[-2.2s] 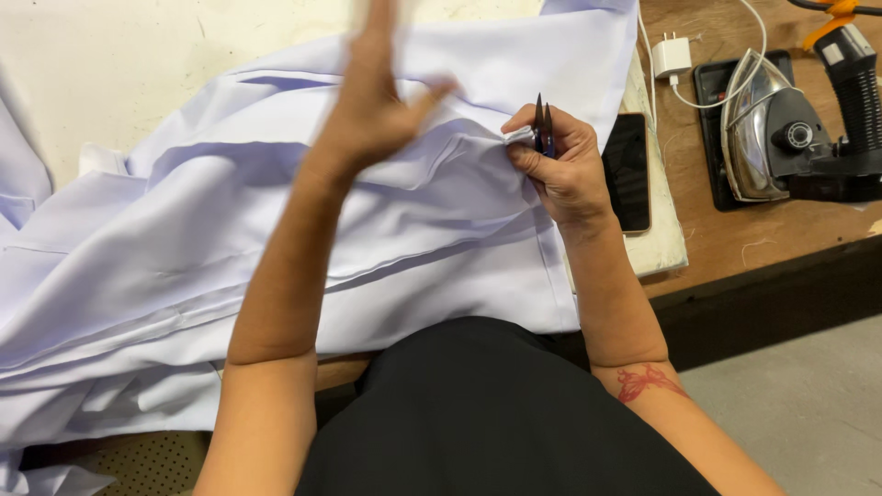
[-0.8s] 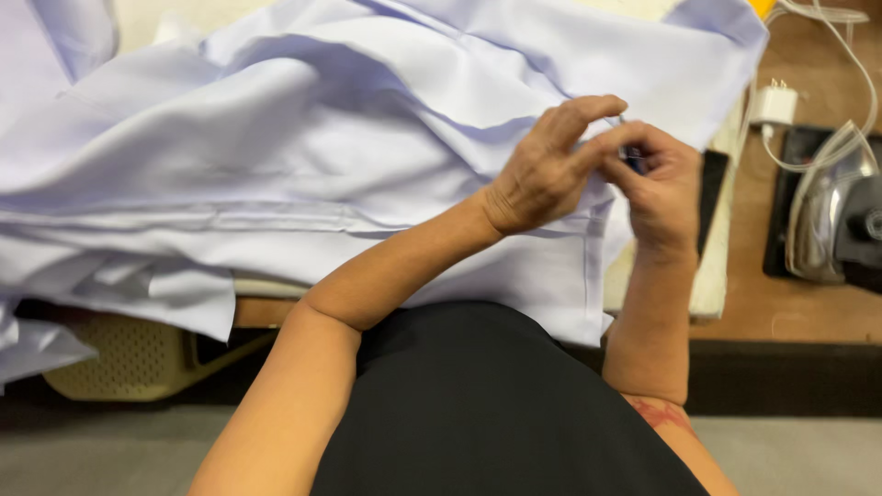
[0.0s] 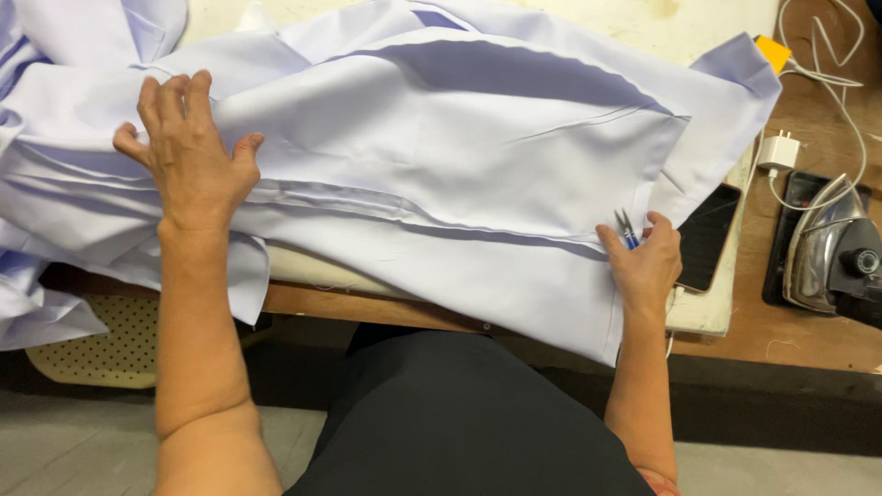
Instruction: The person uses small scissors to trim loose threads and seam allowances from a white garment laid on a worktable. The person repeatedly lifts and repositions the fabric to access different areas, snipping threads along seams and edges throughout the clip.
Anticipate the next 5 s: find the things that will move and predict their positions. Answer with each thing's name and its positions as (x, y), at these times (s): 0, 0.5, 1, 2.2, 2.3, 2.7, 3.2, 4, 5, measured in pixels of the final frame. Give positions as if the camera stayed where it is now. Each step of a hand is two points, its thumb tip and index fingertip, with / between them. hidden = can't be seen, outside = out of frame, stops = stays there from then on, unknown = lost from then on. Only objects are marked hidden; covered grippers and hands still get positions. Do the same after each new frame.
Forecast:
blue-handled thread snips: (627, 231) (695, 227) (669, 259) (594, 203) (565, 219) (538, 206) (539, 206) (702, 273) (691, 260)
white garment: (400, 172) (388, 194) (426, 194) (495, 207) (492, 210) (490, 209) (497, 205) (506, 189) (505, 188)
left hand: (271, 138)/(229, 79) (306, 215)/(285, 108) unknown
right hand: (609, 222)/(656, 210) (671, 229)/(683, 223) (640, 250)/(664, 248) (577, 201)/(590, 195) (555, 218)/(565, 213) (526, 208)/(536, 208) (528, 205)/(539, 207) (697, 269)/(716, 269) (684, 261)/(695, 262)

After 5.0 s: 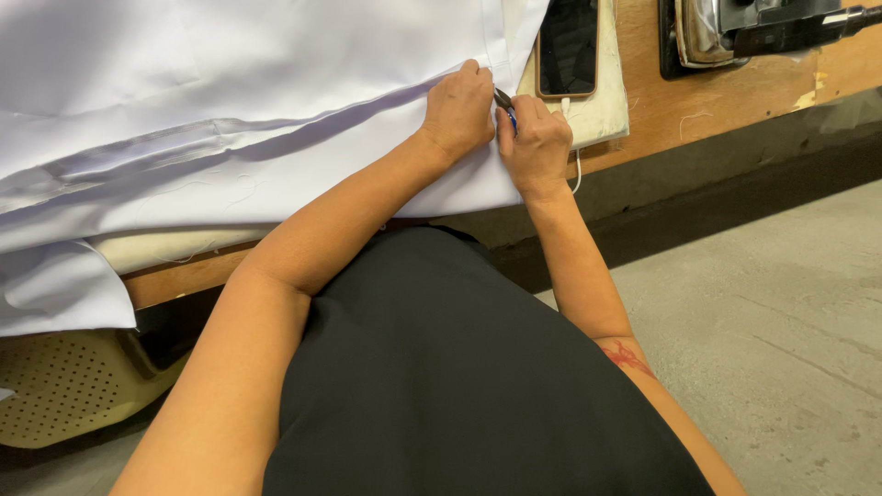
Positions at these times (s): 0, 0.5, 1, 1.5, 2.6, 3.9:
blue-handled thread snips: (507, 106) (511, 102) (553, 178) (527, 8) (512, 47) (501, 56)
white garment: (262, 96) (260, 99) (293, 110) (201, 79) (213, 86) (235, 86)
left hand: (483, 110)/(479, 95) (486, 91)/(482, 90) (388, 209)/(382, 198) (180, 204)/(107, 157) (448, 85)/(458, 61) (486, 48)/(483, 58)
right hand: (502, 111)/(511, 107) (505, 106)/(515, 103) (529, 172)/(563, 160) (516, 17)/(519, 9) (484, 92)/(483, 55) (496, 61)/(514, 73)

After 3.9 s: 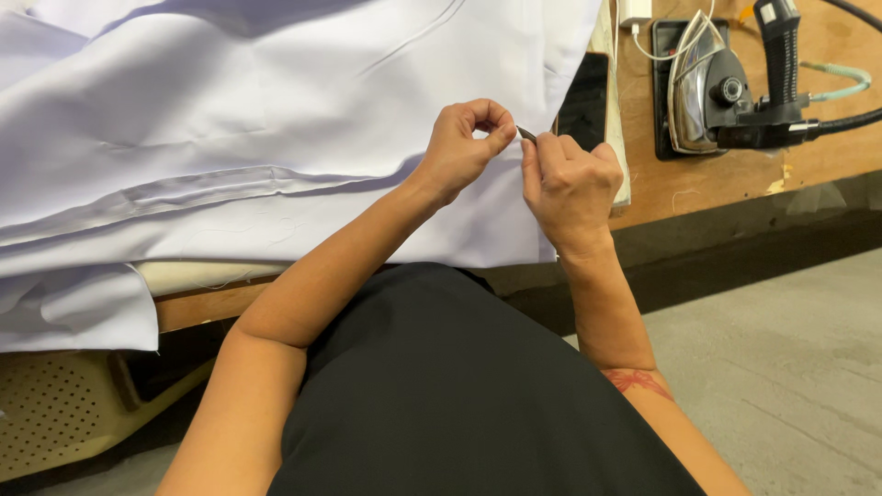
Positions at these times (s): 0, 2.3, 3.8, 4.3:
blue-handled thread snips: (531, 138) hidden hidden (2, 137)
white garment: (296, 131) (296, 99) (176, 54) (151, 56)
right hand: (526, 141)/(540, 153) (536, 33)/(531, 23) (225, 210)/(154, 200) (12, 161)/(16, 136)

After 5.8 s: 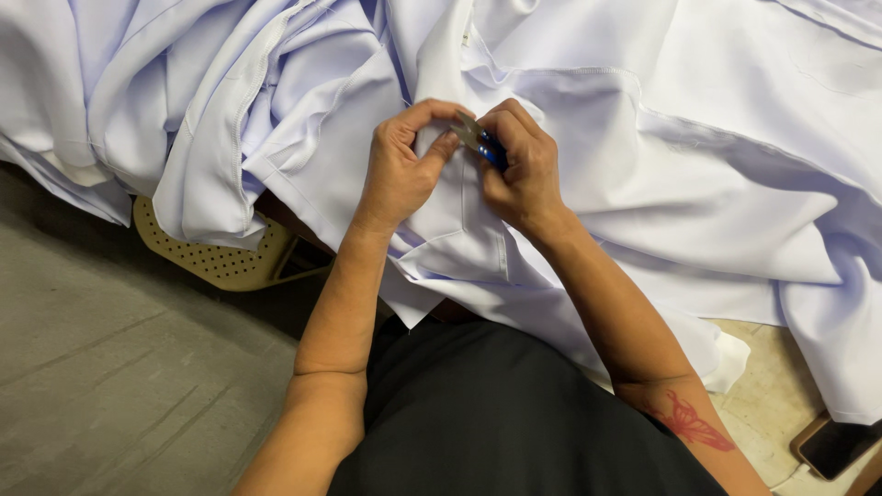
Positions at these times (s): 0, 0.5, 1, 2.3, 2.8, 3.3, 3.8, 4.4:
blue-handled thread snips: (482, 143) (505, 154) (512, 156) (525, 146) (539, 131) (485, 168) (525, 139) (472, 195)
left hand: (460, 136)/(466, 112) (475, 162)/(471, 117) (478, 168)/(481, 124) (477, 167)/(478, 120) (447, 189)/(444, 124) (454, 188)/(453, 122) (439, 185)/(441, 114) (407, 181)/(425, 112)
right hand: (479, 147)/(479, 139) (499, 152)/(510, 159) (497, 155)/(514, 159) (501, 154)/(524, 144) (514, 136)/(516, 153) (465, 177)/(485, 168) (503, 148)/(513, 147) (445, 202)/(459, 184)

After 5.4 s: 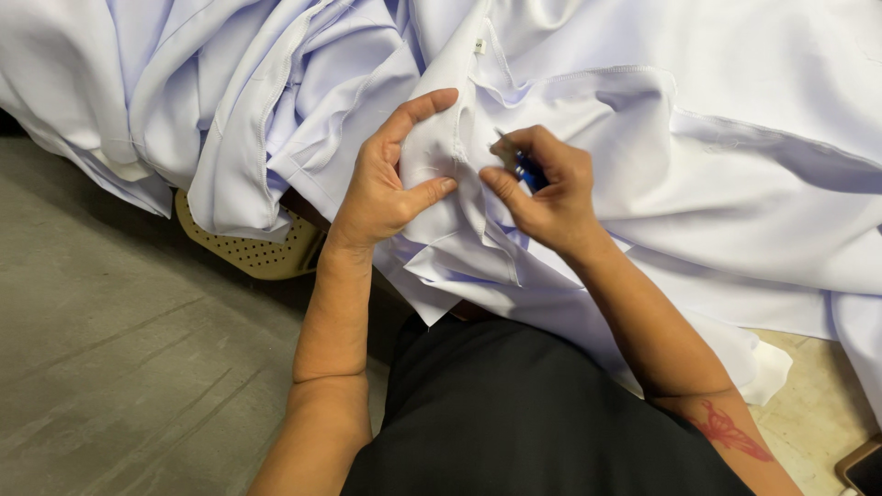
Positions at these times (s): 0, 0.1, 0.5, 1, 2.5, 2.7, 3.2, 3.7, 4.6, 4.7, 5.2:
blue-handled thread snips: (521, 163) (504, 165) (552, 76) (595, 76) (859, 323) (812, 265) (845, 181) outside outside outside outside
white garment: (648, 179) (653, 173) (658, 150) (687, 126) (644, 170) (622, 165) (617, 167) (676, 179) (845, 290) (865, 275) (823, 285)
left hand: (461, 187)/(457, 97) (458, 187)/(455, 102) (420, 46)/(421, 10) (508, 6)/outside (417, 131)/(413, 38) (410, 92)/(415, 40) (422, 129)/(409, 64) (704, 222)/(761, 201) outside outside outside
right hand: (483, 173)/(503, 152) (474, 187)/(496, 158) (531, 78)/(551, 56) (574, 64)/(577, 60) (840, 296)/(853, 311) (797, 239)/(815, 241) (791, 183)/(782, 203) outside outside outside outside

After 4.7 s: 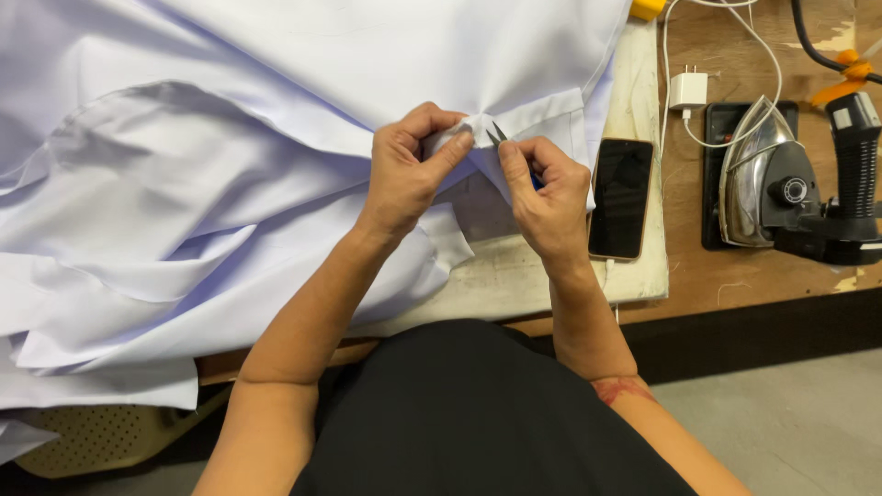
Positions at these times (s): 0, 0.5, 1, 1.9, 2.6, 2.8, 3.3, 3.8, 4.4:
blue-handled thread snips: (507, 145) (502, 160) (506, 152) (503, 178) (497, 148) (503, 150) (536, 152) (498, 162) (490, 196)
white garment: (276, 158) (283, 182) (279, 183) (274, 186) (285, 180) (290, 180) (305, 176) (309, 175) (316, 178)
left hand: (471, 146)/(470, 143) (465, 163)/(469, 161) (479, 177)/(482, 153) (469, 143)/(465, 153) (459, 191)/(457, 192) (467, 185)/(459, 183) (461, 184)/(465, 160) (461, 185)/(458, 154) (460, 187)/(452, 152)
right hand: (502, 153)/(499, 164) (503, 160)/(497, 174) (474, 151)/(488, 156) (483, 166)/(498, 177) (475, 167)/(482, 161) (480, 167)/(485, 162) (506, 151)/(507, 151) (480, 169)/(481, 175) (490, 192)/(488, 204)

